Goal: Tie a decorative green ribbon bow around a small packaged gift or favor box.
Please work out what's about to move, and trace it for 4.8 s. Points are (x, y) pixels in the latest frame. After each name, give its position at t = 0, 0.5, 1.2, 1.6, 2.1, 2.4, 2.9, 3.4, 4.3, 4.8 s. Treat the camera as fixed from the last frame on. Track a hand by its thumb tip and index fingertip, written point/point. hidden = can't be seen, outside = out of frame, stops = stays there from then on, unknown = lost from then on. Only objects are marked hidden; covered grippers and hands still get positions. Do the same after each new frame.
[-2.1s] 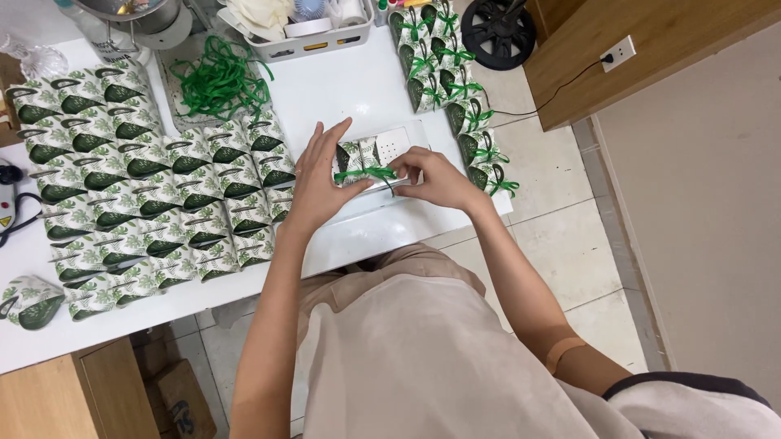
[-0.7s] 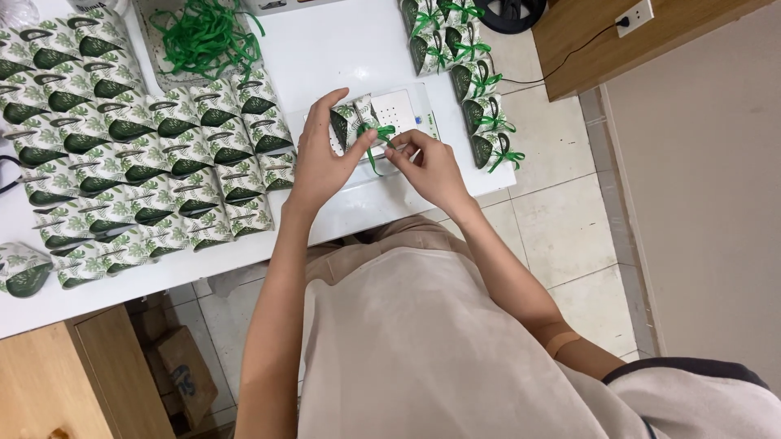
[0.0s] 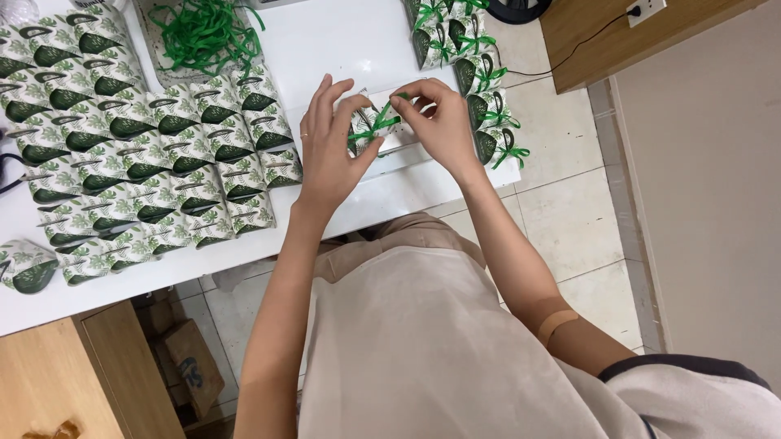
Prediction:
leaf-patterned favor box: (370, 126) (379, 119) (366, 128) (359, 125) (356, 127) stops
green ribbon: (378, 124) (392, 113) (376, 134) (374, 135) (371, 135) stops
left hand: (380, 141)/(367, 107) (389, 126)/(387, 121) (377, 124)/(372, 118) (386, 149)/(341, 88) (371, 131)/(349, 104) (380, 147)/(357, 101) (375, 146)/(360, 104) (373, 152)/(361, 108) (373, 150)/(363, 107) (380, 153)/(352, 96)
right hand: (394, 102)/(396, 96) (396, 105)/(395, 106) (391, 159)/(387, 159) (389, 162)/(385, 160) (398, 146)/(394, 111) (392, 139)/(387, 134) (380, 117)/(375, 108) (387, 87)/(378, 78) (378, 131)/(374, 122) (375, 131)/(373, 123)

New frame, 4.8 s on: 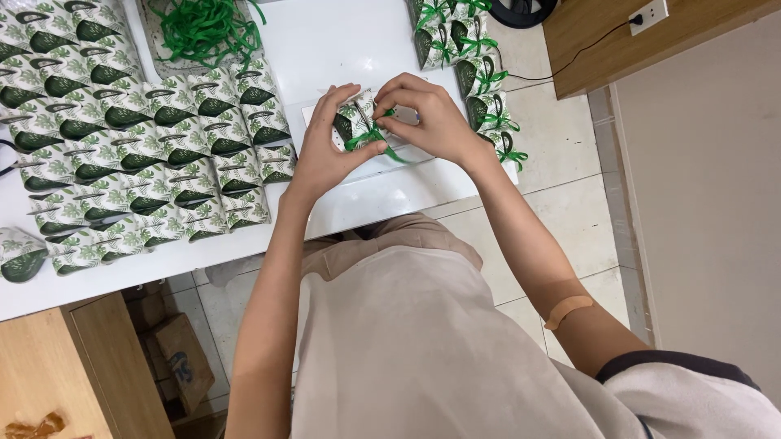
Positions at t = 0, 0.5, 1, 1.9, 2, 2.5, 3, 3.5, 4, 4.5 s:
leaf-patterned favor box: (358, 123) (362, 120) (364, 117) (465, 72) (463, 71) (456, 72) (451, 78) (449, 73) (453, 83) (433, 91)
green ribbon: (373, 134) (375, 129) (371, 139) (476, 89) (475, 88) (460, 86) (447, 92) (447, 89) (460, 94) (452, 95)
left hand: (384, 148)/(358, 89) (380, 131)/(355, 87) (389, 144)/(339, 75) (389, 167)/(347, 107) (383, 171)/(343, 114) (369, 184)/(330, 134) (367, 184)/(329, 136) (364, 188)/(327, 141) (347, 181)/(308, 141) (270, 72)/(243, 56)
right hand: (380, 125)/(378, 117) (400, 105)/(398, 94) (364, 112)/(380, 104) (489, 54)/(495, 58) (485, 53)/(490, 58) (473, 59)/(477, 64) (464, 67)/(469, 71) (462, 68)/(469, 73) (462, 60)/(470, 63) (346, 99)/(341, 92)

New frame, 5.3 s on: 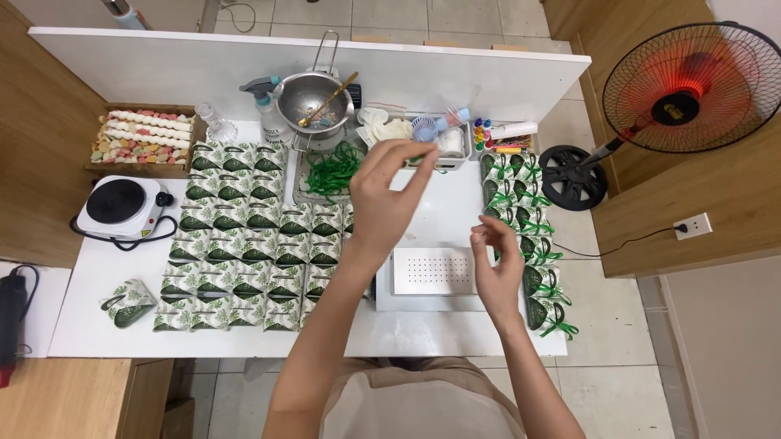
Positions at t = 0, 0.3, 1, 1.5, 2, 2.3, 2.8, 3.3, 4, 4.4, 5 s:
leaf-patterned favor box: (357, 285) (357, 285) (357, 285) (356, 291) (354, 293) (348, 297) (390, 273) (425, 281) (424, 277) stops
green ribbon: (417, 160) (477, 254) (411, 327) (441, 315) (445, 320) (449, 321) (454, 293) (449, 278) (428, 276) (416, 280) (433, 305)
left hand: (433, 156)/(429, 147) (497, 264)/(486, 254) (400, 312)/(403, 320) (344, 299)/(351, 285) (342, 294)/(346, 285) (329, 299)/(337, 286) (377, 277)/(380, 269) (414, 281)/(424, 267) (419, 281)/(412, 276) (372, 283)/(369, 288) (441, 342)/(442, 324)
right hand: (472, 237)/(477, 222) (551, 257)/(550, 232) (429, 318)/(419, 311) (453, 324)/(446, 315) (456, 332)/(449, 317) (460, 326)/(453, 316) (460, 296)/(457, 294) (446, 277)/(449, 272) (428, 276)/(430, 271) (450, 287)/(449, 281) (456, 324)/(449, 310)

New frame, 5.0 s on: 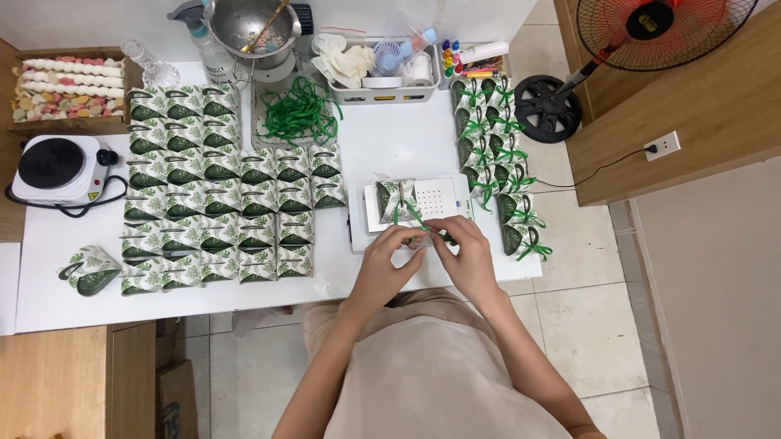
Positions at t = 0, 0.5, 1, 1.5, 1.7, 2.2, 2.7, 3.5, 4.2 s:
green ribbon: (412, 218) (416, 223) (413, 220) (411, 216) (413, 219) (399, 220) stops
left hand: (423, 252)/(423, 234) (414, 226)/(413, 220) (420, 243)/(415, 226) (428, 245)/(428, 229) (425, 247)/(425, 236) (408, 251)/(411, 240) (396, 261)/(402, 242) (396, 256)/(398, 244) (396, 253)/(399, 242)
right hand: (437, 235)/(429, 223) (437, 240)/(438, 224) (448, 233)/(449, 207) (434, 243)/(448, 213) (438, 231)/(442, 209) (420, 233)/(412, 225) (409, 235)/(405, 230) (411, 231)/(408, 228) (412, 228)/(410, 226)

